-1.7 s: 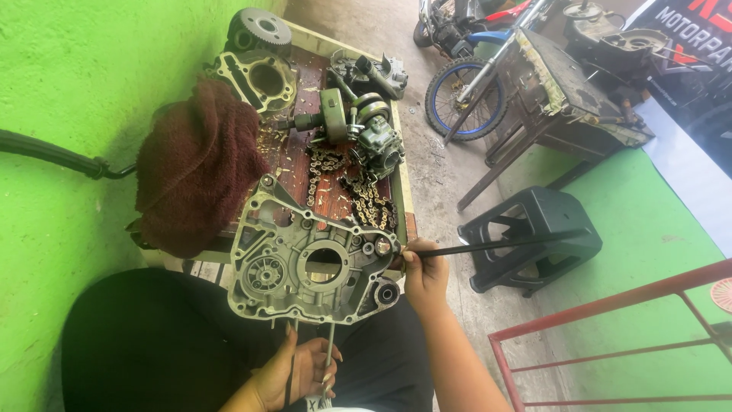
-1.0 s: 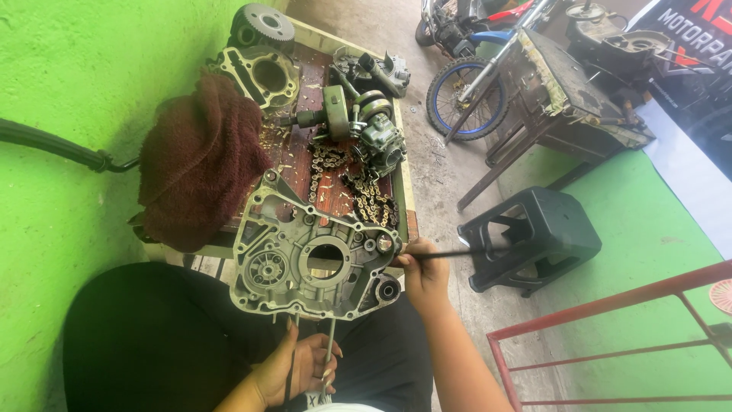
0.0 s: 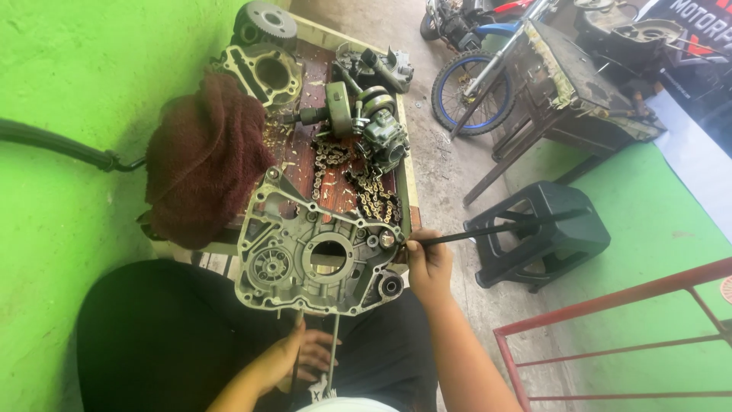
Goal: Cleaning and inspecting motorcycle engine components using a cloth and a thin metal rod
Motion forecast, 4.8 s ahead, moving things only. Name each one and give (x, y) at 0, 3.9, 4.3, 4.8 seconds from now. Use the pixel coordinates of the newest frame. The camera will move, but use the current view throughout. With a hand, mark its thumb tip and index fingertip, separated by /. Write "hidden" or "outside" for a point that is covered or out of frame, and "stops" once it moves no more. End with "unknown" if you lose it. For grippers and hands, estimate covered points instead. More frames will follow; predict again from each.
grey metal crankcase half with studs: (319, 253) (307, 271) (304, 258) (300, 270)
long thin black metal rod: (499, 229) (496, 264) (487, 257) (472, 284)
left hand: (297, 318)/(335, 346) (326, 399)/(330, 404) (262, 332)/(272, 348) (269, 354)/(331, 386)
right hand: (411, 245)/(412, 242) (469, 266)/(457, 262) (415, 264)/(419, 259) (388, 268)/(391, 267)

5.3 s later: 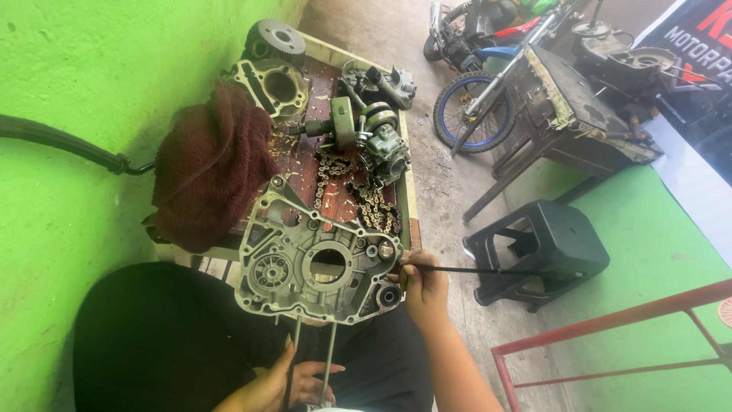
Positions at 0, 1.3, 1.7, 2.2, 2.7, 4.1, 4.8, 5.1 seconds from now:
long thin black metal rod: (489, 271) (471, 327) (488, 321) (503, 282) (498, 283) (491, 304) (491, 288) (484, 292)
right hand: (408, 267)/(410, 263) (398, 277)/(401, 275) (412, 274)/(408, 264) (423, 266)/(415, 262) (412, 263)/(406, 259) (402, 289)/(396, 286) (403, 283)/(398, 279) (400, 286)/(393, 284)

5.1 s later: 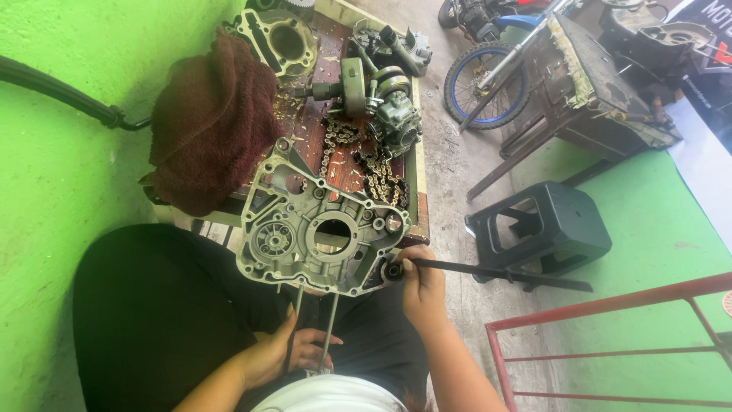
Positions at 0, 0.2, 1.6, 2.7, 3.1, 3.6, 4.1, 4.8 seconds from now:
grey metal crankcase half with studs: (323, 230) (322, 231) (323, 238) (336, 171) (325, 181) (322, 197) (315, 214) (317, 219)
long thin black metal rod: (494, 272) (495, 270) (487, 272) (527, 247) (526, 211) (502, 183) (479, 184) (471, 219)
left hand: (288, 307)/(337, 346) (288, 307)/(337, 346) (292, 306)/(335, 349) (301, 255)/(342, 306) (314, 279)/(344, 321) (302, 288)/(345, 327) (296, 304)/(346, 350) (295, 310)/(342, 353)
right hand: (407, 262)/(400, 259) (404, 261)/(398, 259) (401, 283)/(409, 279) (439, 255)/(432, 257) (433, 225)/(429, 224) (417, 225)/(413, 219) (405, 241)/(404, 237) (400, 252)/(397, 246)

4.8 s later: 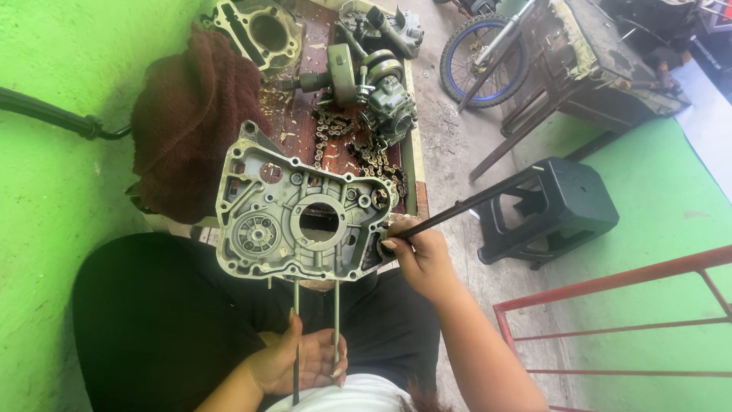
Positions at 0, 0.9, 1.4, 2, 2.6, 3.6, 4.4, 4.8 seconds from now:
long thin black metal rod: (464, 206) (508, 181) (446, 180) (490, 180) (448, 188) (453, 212) (442, 218) (445, 216)
right hand: (392, 244)/(388, 239) (417, 218)/(414, 211) (373, 237)/(375, 234) (395, 219)/(394, 217) (372, 242)/(373, 242) (375, 242)/(375, 237) (370, 250)/(369, 245) (372, 250)/(369, 243)

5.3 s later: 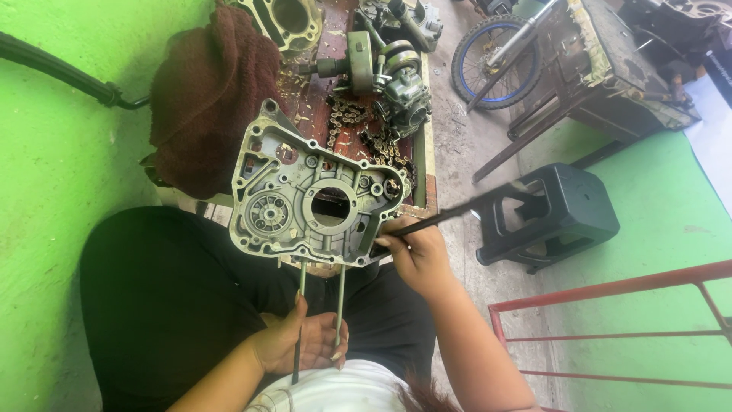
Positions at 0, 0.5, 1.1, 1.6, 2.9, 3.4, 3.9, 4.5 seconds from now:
long thin black metal rod: (455, 212) (477, 185) (470, 208) (463, 205) (456, 213) (477, 203) (455, 223) (443, 214)

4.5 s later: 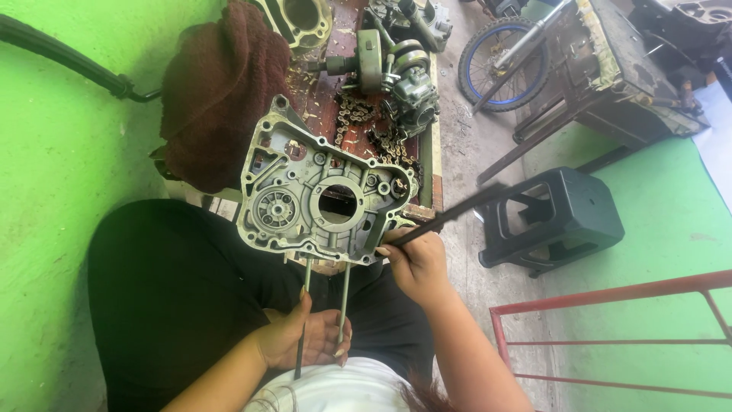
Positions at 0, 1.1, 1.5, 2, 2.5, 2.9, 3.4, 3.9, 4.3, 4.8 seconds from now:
long thin black metal rod: (448, 215) (471, 248) (469, 243) (461, 218) (468, 240) (468, 250) (467, 254) (468, 252) (474, 248) (491, 257)
right hand: (383, 250)/(381, 246) (380, 252)/(384, 249) (381, 255)/(382, 250) (378, 262)/(381, 258) (378, 260)/(380, 256) (376, 261)/(381, 259) (374, 267)/(378, 264) (375, 265)/(381, 262) (393, 257)/(391, 257) (397, 253)/(393, 244)

